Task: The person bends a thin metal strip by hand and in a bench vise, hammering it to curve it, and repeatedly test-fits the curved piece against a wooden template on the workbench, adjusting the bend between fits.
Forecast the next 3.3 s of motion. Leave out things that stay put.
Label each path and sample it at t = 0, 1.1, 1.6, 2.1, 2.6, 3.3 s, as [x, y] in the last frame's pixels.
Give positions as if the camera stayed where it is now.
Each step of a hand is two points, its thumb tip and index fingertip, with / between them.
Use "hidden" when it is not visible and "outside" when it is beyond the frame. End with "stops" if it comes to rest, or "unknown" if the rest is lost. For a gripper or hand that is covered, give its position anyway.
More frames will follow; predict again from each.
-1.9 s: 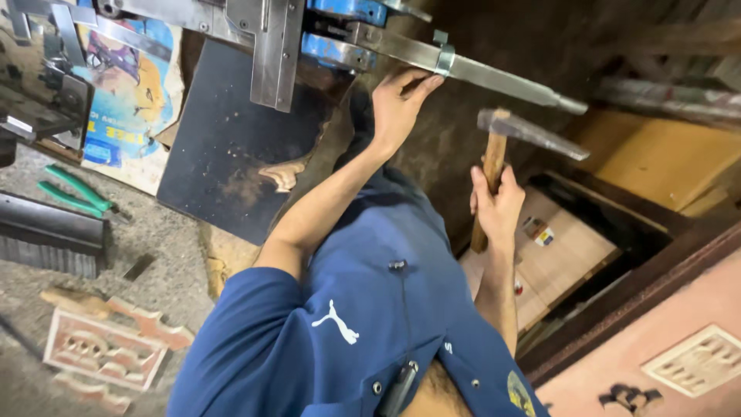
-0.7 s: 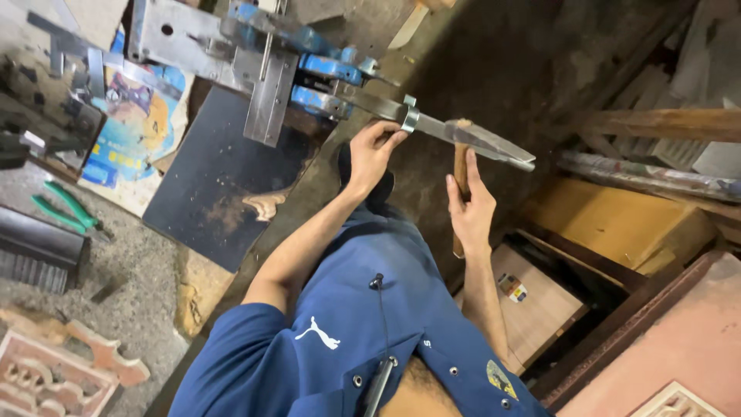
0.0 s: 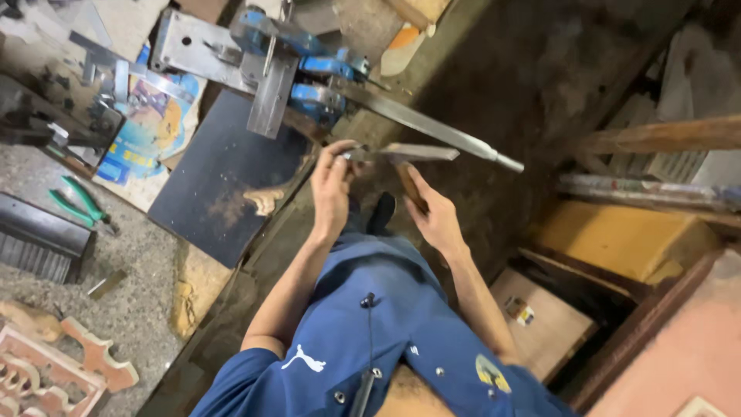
wooden-handled hammer: [405, 174] [224, 198] stops
curved metal strip: [351, 155] [132, 283] [132, 328] [119, 340] [124, 337] [124, 337]
left hand: [344, 158]/[350, 144] [132, 281]/[135, 270] [132, 325]/[129, 323] [134, 351]/[118, 359] stops
right hand: [404, 201]/[412, 167] [185, 249]/[166, 237] [125, 309]/[115, 311] [129, 317]/[118, 322] [134, 316]/[115, 325] [134, 312]/[114, 322]

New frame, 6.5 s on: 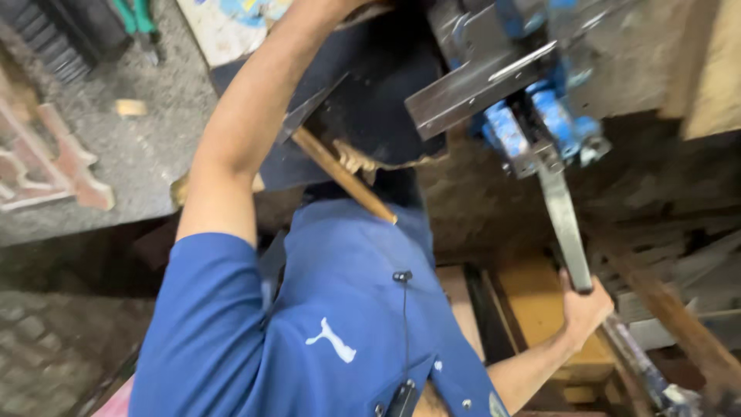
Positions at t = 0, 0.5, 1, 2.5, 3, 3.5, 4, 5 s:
curved metal strip: hidden hidden hidden [54, 205] [136, 181] [179, 172] stops
small contoured wooden template: [72, 159] [72, 159] [72, 159] [103, 161] [135, 157] [166, 157] [164, 156] [171, 157]
steel lever handle of the blue bench tool: [564, 220] [568, 218] [570, 189] [546, 243] stops
right hand: [562, 272]/[577, 285] [563, 269]/[581, 276] [572, 245]/[598, 240] [131, 140]/[105, 133] [191, 184]/[166, 158] [200, 176]/[190, 169] [206, 178]/[189, 165] [213, 180]/[195, 173]

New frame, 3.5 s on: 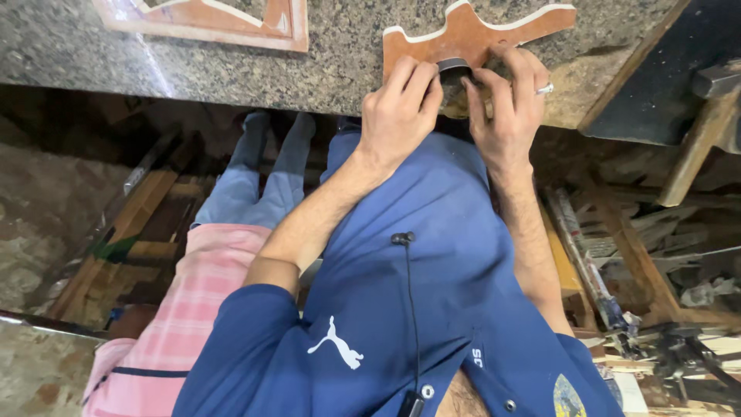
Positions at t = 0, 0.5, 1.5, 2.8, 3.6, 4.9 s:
curved metal strip: [454, 66] [453, 69] [449, 70] [452, 67] [512, 100] [620, 258]
left hand: [436, 80]/[433, 74] [433, 92]/[426, 73] [431, 99]/[422, 100] [433, 100]/[425, 78] [494, 139]/[503, 107] [595, 249]/[621, 247]
right hand: [466, 79]/[480, 70] [475, 86]/[479, 63] [477, 90]/[479, 77] [476, 77]/[484, 58] [537, 97]/[549, 79] [634, 264]/[644, 260]

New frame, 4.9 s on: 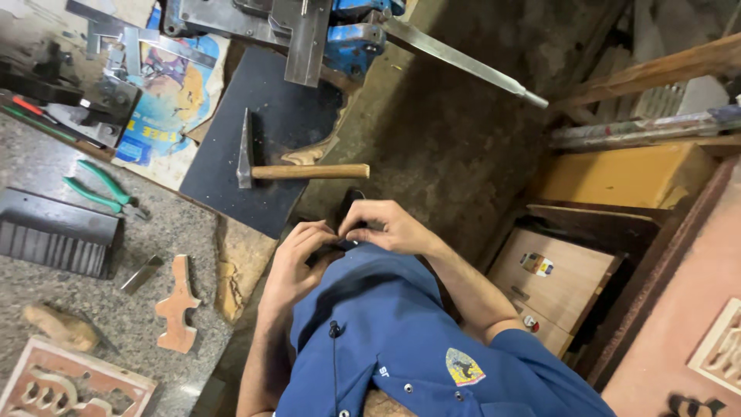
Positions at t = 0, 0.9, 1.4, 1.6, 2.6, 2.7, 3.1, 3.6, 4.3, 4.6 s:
curved metal strip: [345, 243] [267, 198] [254, 194] [255, 186] [231, 24] [228, 21] outside [237, 12] stops
steel lever handle of the blue bench tool: [465, 63] [465, 63] [465, 63] [465, 63] [443, 98] [443, 100] [465, 94] [494, 95] [475, 96] [478, 100]
left hand: [339, 258]/[337, 240] [263, 225]/[254, 210] [253, 222]/[243, 208] [254, 212]/[245, 198] [243, 49]/[228, 35] [240, 45]/[223, 31] [234, 4]/outside [237, 30]/[227, 15] [230, 31]/[233, 12] [223, 32]/[230, 16]
right hand: [348, 237]/[342, 230] [289, 218]/[282, 200] [287, 212]/[282, 197] [295, 198]/[290, 184] [497, 109]/[505, 101] [499, 110]/[507, 103] [505, 109]/[523, 105] [577, 103]/[575, 94] [527, 102]/[540, 97] [520, 113]/[537, 106]

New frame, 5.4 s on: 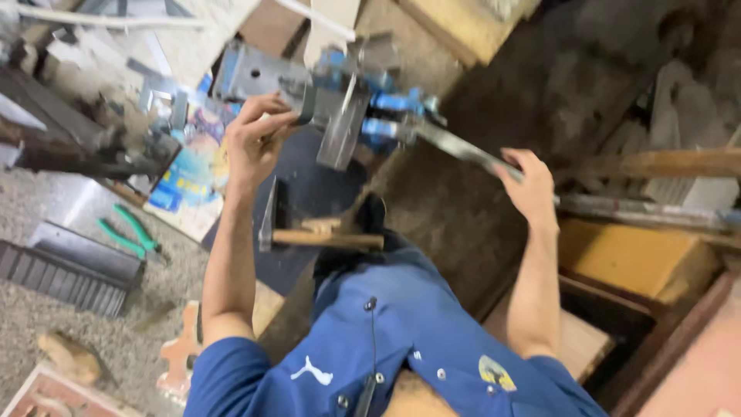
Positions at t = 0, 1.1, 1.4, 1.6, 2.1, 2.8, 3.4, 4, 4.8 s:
curved metal strip: [306, 104] [281, 297] [243, 334] [196, 360] [201, 353] [201, 344] stops
small contoured wooden template: [182, 351] [182, 351] [182, 351] [182, 351] [182, 351] [182, 339] [181, 336] stops
steel lever handle of the blue bench tool: [469, 151] [485, 155] stops
left hand: [290, 132]/[297, 117] [255, 322]/[243, 313] [225, 354]/[214, 337] [196, 370]/[178, 357] [199, 367]/[188, 366] [199, 355]/[190, 358] [195, 350]/[171, 356] [201, 348]/[177, 352] [201, 346]/[173, 351]
right hand: [496, 166]/[506, 153] [301, 274]/[296, 270] [248, 323]/[241, 322] [209, 360]/[192, 360] [218, 338]/[208, 340] [224, 331]/[200, 327] [222, 329]/[200, 327] [228, 328]/[208, 325] [229, 331]/[208, 325]

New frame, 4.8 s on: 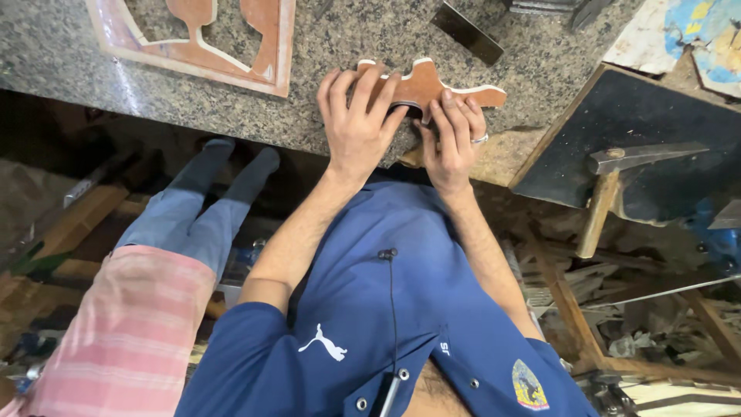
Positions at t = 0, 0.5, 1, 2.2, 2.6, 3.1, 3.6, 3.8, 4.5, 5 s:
wooden-handled hammer: [603, 197] [603, 197] [603, 197] [608, 211] [623, 213] [592, 301] [575, 310] [576, 296] [646, 309] [654, 302]
curved metal strip: [406, 107] [405, 107] [408, 108] [468, 137] [559, 183] [634, 263] [641, 260] [644, 258] [655, 254] [662, 258]
small contoured wooden template: [423, 87] [423, 87] [424, 87] [437, 91] stops
left hand: [404, 106]/[392, 76] [404, 107]/[393, 76] [401, 106]/[396, 80] [452, 147]/[458, 140] [538, 192]/[548, 184] [620, 259]/[631, 260] [672, 267]/[676, 259] [672, 266]/[674, 257] [650, 249]/[656, 247] [657, 254]/[664, 249]
right hand: [421, 121]/[434, 102] [420, 120]/[433, 103] [422, 119]/[433, 102] [567, 174]/[617, 180] [594, 213]/[604, 206] [573, 281]/[571, 282] [564, 291]/[561, 291] [563, 279]/[560, 279] [622, 294]/[640, 300] [626, 290]/[651, 299]

